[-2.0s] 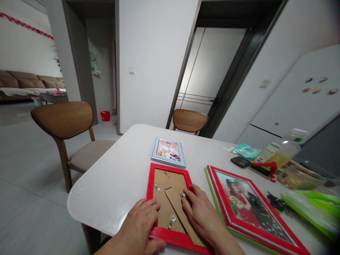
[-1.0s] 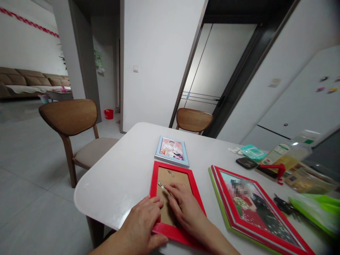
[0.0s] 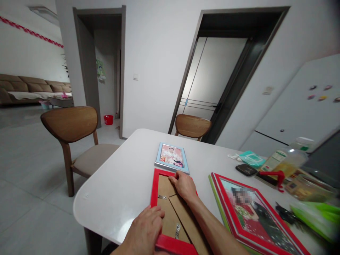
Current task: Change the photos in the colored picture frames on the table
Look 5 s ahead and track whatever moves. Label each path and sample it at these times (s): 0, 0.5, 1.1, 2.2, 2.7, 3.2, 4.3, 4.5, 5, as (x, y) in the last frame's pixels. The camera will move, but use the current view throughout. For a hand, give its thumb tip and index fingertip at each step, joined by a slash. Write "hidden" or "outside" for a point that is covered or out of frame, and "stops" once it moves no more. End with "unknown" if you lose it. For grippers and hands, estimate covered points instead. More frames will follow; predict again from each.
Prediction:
red picture frame with purple photo: (175, 210) (180, 189) (278, 211) (258, 210) stops
light blue picture frame: (172, 157) (172, 157) (172, 157) (170, 200) (170, 200) (173, 209) stops
brown backing board with stand: hidden hidden hidden hidden (179, 205) (174, 207) stops
pink photo with cream paper insert: (172, 156) (172, 156) (172, 156) (169, 197) hidden hidden hidden hidden hidden
left hand: outside/(165, 231) (169, 216)/(163, 216) (289, 248)/(258, 202) (178, 245)/(182, 230) (158, 191)/(150, 174) (155, 238)/(157, 216) (162, 254)/(159, 231) stops
right hand: (171, 174)/(174, 178) (192, 204)/(179, 204) (294, 216)/(286, 207) (201, 204)/(202, 191) (178, 201)/(176, 184) (174, 216)/(165, 207) (162, 205)/(155, 204) (157, 205)/(155, 206) (160, 194)/(158, 193)

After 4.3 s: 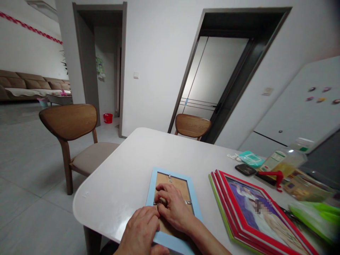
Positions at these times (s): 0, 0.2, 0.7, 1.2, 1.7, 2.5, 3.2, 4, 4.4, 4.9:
light blue picture frame: (174, 207) (173, 208) (174, 209) (173, 208) (172, 204) (170, 235) (180, 207) (180, 212) (178, 208) (178, 208)
brown backing board with stand: (174, 203) (174, 205) (174, 205) (173, 206) (173, 202) (172, 196) (121, 193) stops
pink photo with cream paper insert: hidden hidden hidden hidden hidden hidden (178, 202) (146, 195) (145, 190) (176, 197)
left hand: (163, 254)/(160, 231) outside/(159, 233) (164, 253)/(159, 232) (160, 252)/(159, 232) (160, 244)/(161, 227) (156, 199)/(153, 185) (140, 210)/(142, 187) (130, 205)/(129, 192) (143, 221)/(157, 196) (161, 194)/(160, 182)
right hand: (162, 204)/(156, 204) (158, 205)/(156, 206) (160, 193)/(159, 192) (189, 197)/(182, 195) (171, 216)/(168, 215) (179, 205)/(176, 189) (204, 201)/(203, 185) (197, 205)/(196, 193) (161, 192)/(164, 175) (192, 192)/(190, 181)

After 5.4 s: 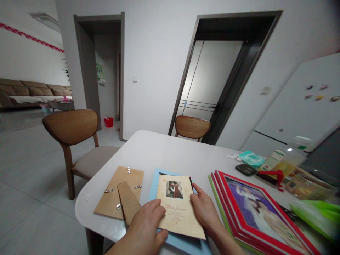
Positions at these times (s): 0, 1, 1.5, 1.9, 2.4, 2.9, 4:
brown backing board with stand: (121, 193) (123, 193) (132, 191) (174, 199) (176, 205) stops
left hand: (162, 233)/(167, 214) (119, 220)/(124, 196) (121, 224)/(129, 203) (170, 227)/(174, 212) (175, 250)/(167, 224) outside/(166, 232) outside/(184, 219)
right hand: (192, 194)/(188, 183) (151, 204)/(149, 194) (146, 222)/(139, 199) (188, 223)/(183, 208) (192, 232)/(185, 214) (188, 226)/(180, 215) (195, 229)/(186, 200)

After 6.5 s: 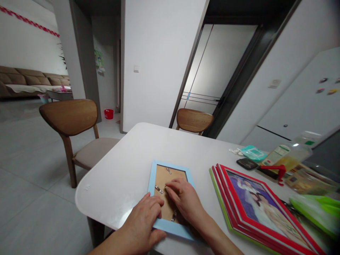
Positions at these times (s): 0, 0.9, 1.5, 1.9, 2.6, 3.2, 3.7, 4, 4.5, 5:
light blue picture frame: (173, 198) (173, 199) (171, 202) (170, 202) (168, 199) (169, 201) (168, 201) (179, 181) (283, 197) (271, 204)
brown backing board with stand: (172, 196) (171, 197) (170, 200) (168, 199) (166, 197) (167, 199) (167, 199) (178, 178) hidden hidden
pink photo with cream paper insert: hidden hidden hidden hidden hidden hidden hidden hidden (281, 193) (268, 202)
left hand: (161, 236)/(162, 223) (162, 237)/(162, 223) (157, 243)/(160, 223) (155, 239)/(158, 227) (156, 240)/(157, 222) (160, 244)/(160, 223) (159, 243)/(160, 223) (174, 220)/(168, 217) (303, 240)/(283, 224) (253, 227)/(240, 202)
right hand: (170, 188)/(166, 187) (169, 168)/(170, 171) (175, 166)/(175, 170) (174, 172)/(172, 176) (166, 168)/(167, 171) (166, 168)/(168, 167) (171, 165)/(170, 168) (190, 188)/(181, 185) (322, 208)/(314, 190) (310, 215)/(295, 211)

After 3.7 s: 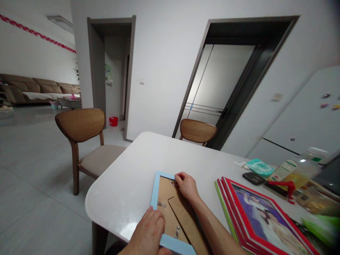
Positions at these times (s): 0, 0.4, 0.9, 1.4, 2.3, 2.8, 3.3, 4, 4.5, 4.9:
red picture frame with purple photo: (265, 218) (265, 218) (265, 218) (265, 218) (183, 177) (184, 179) (184, 172) (183, 163) stops
light blue picture frame: (175, 212) (186, 192) (288, 213) (280, 222) (186, 161) (187, 163) (196, 162) (196, 162) (185, 160) (189, 160)
stack of red and green picture frames: (242, 247) (242, 247) (242, 247) (242, 247) (181, 184) (183, 185) (183, 180) stops
brown backing board with stand: (174, 210) (185, 189) hidden hidden hidden hidden hidden hidden hidden hidden
pink photo with cream paper insert: hidden hidden (286, 209) (278, 219) (186, 160) (187, 162) (196, 162) (196, 162) (185, 159) (189, 159)
left hand: (167, 254)/(167, 233) (183, 229)/(177, 225) (305, 252)/(288, 239) (261, 243)/(247, 217) (168, 179)/(169, 162) (171, 178)/(167, 164) (213, 180)/(194, 149) (189, 162)/(191, 184) (182, 178)/(180, 179) (178, 178)/(179, 163)
right hand: (177, 175)/(176, 178) (197, 199)/(188, 196) (329, 226)/(322, 209) (323, 236)/(307, 232) (198, 167)/(196, 165) (205, 184)/(207, 173) (207, 175)/(208, 155) (205, 164)/(200, 178) (198, 173)/(199, 178) (203, 170)/(203, 171)

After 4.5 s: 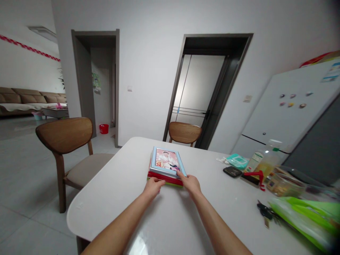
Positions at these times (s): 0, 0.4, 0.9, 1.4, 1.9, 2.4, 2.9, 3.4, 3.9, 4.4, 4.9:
light blue picture frame: (167, 161) (169, 162) (184, 199) (161, 221) (160, 221) (162, 217) (161, 219) (162, 216) (161, 216) (162, 217) (170, 222)
brown backing board with stand: hidden hidden hidden (162, 219) (161, 219) (163, 214) (160, 215) (161, 213) (159, 214) (161, 215) (130, 205)
pink photo with cream paper insert: (167, 161) (169, 160) hidden hidden hidden hidden hidden hidden hidden hidden (167, 219)
left hand: (165, 179)/(164, 180) (160, 180)/(161, 165) (172, 187)/(169, 171) (142, 213)/(140, 187) (143, 218)/(143, 194) (141, 220)/(144, 196) (141, 222)/(142, 196) (140, 221)/(142, 196) (139, 221)/(140, 196) (144, 219)/(143, 200) (120, 193)/(119, 197)
right hand: (181, 173)/(182, 177) (184, 169)/(185, 170) (196, 226)/(197, 206) outside/(135, 244) (179, 208)/(174, 207) (147, 209)/(144, 211) (161, 226)/(152, 222) (161, 234)/(159, 239) (160, 189)/(157, 186) (168, 220)/(163, 206) (179, 205)/(181, 195)

